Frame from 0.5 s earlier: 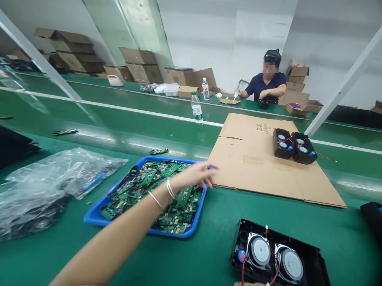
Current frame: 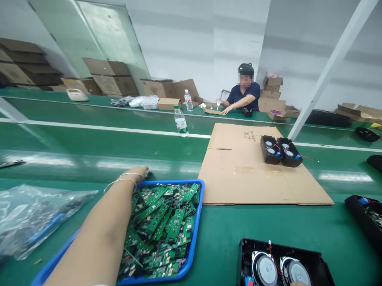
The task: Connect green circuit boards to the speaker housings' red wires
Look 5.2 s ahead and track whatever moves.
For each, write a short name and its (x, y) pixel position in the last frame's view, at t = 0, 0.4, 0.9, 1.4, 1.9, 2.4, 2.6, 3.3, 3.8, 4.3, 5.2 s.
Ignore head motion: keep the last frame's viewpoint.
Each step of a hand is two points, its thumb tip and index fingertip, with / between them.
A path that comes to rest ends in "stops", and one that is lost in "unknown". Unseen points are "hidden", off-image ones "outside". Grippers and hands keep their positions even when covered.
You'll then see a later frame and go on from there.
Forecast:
green circuit board: (151, 170) (157, 165) (254, 265) (267, 279) (268, 275) outside outside outside outside outside outside

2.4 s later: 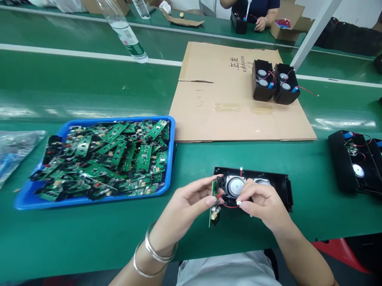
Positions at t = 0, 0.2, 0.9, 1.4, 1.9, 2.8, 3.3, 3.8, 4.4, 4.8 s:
green circuit board: (215, 203) (220, 205) (223, 205) (230, 206) (219, 222) (237, 202) (238, 200) (232, 205) (226, 194) (228, 191)
left hand: (219, 195)/(221, 178) (228, 202)/(230, 181) (230, 201)/(232, 181) (233, 212)/(241, 188) (221, 228)/(229, 215) (246, 206)/(240, 195) (248, 204)/(246, 194) (236, 206)/(244, 197) (229, 199)/(228, 186) (237, 191)/(234, 181)
right hand: (236, 202)/(235, 207) (235, 196)/(230, 204) (238, 199)/(233, 203) (242, 206)/(234, 205) (262, 200)/(253, 203) (253, 202)/(252, 208) (255, 200)/(252, 207) (248, 196)/(242, 197) (252, 183)/(247, 184) (256, 194)/(250, 194)

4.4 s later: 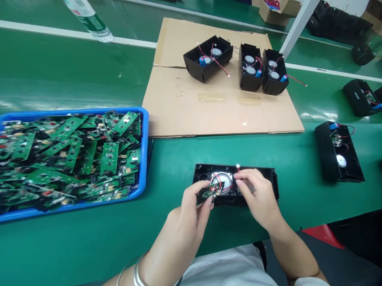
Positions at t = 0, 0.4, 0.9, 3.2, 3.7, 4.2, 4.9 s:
green circuit board: (211, 191) (213, 188) (216, 193) (340, 145) hidden hidden hidden
black speaker housing: (208, 59) (208, 59) (208, 59) (214, 51) (217, 133) (230, 183) (230, 183)
left hand: (210, 200)/(210, 185) (219, 190)/(217, 179) (222, 194)/(225, 183) (215, 58)/(213, 64) (186, 145)/(191, 143) (176, 163)/(182, 158) (125, 140)/(134, 133)
right hand: (237, 180)/(232, 181) (241, 192)/(235, 192) (235, 190)/(231, 195) unknown

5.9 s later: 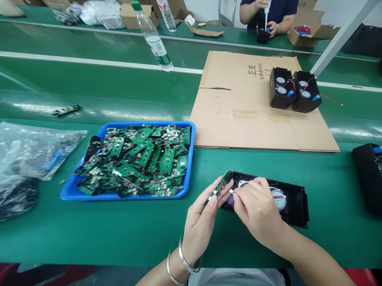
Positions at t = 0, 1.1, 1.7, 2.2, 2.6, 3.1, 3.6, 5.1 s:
green circuit board: (218, 188) (228, 196) (230, 244) (231, 207) (236, 205) (250, 202) (250, 206) (241, 203)
left hand: (216, 195)/(221, 179) (231, 214)/(235, 199) (247, 252)/(252, 236) (253, 213)/(253, 198) (255, 207)/(255, 193) (253, 204)/(259, 194) (248, 207)/(263, 200) (252, 202)/(253, 190)
right hand: (237, 188)/(237, 203) (246, 204)/(238, 206) (278, 198)/(276, 193) (273, 194)/(269, 192) (266, 198)/(261, 202) (262, 201)/(260, 205) (261, 201)/(262, 204) (275, 198)/(273, 199)

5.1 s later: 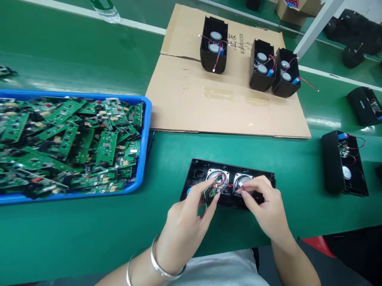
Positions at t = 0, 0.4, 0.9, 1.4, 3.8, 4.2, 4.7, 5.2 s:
black speaker housing: (230, 184) (230, 184) (230, 184) (230, 184) hidden (344, 171) stops
green circuit board: (213, 192) (211, 194) (214, 196) (214, 198) (357, 155) hidden hidden hidden
black speaker housing: (214, 45) (214, 45) (214, 45) (214, 45) (213, 79) (239, 195) (231, 189) (231, 189)
green circuit board: (6, 71) (6, 71) (6, 71) (6, 71) (6, 71) (6, 71) (11, 52) (16, 31)
left hand: (214, 194)/(216, 181) (218, 196)/(220, 184) (220, 198)/(228, 187) (219, 198)/(228, 190) (212, 92)/(215, 97) (207, 167)/(209, 166) (50, 19)/(60, 26) (52, 30)/(50, 31)
right hand: (242, 188)/(240, 188) (235, 189)/(231, 194) (233, 189)/(231, 199) (232, 191)/(232, 198) unknown

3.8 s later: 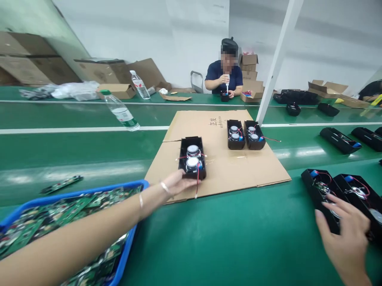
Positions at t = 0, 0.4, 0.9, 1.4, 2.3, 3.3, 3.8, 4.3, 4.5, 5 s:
black speaker housing: (193, 158) (215, 271) (209, 263) stops
green circuit board: (61, 184) (61, 184) (65, 176) (68, 167) outside outside outside outside outside outside
left hand: (194, 165)/(198, 167) (187, 242)/(188, 239) (92, 156)/(96, 155) (90, 158)/(89, 157) outside/(163, 276) outside outside outside outside outside

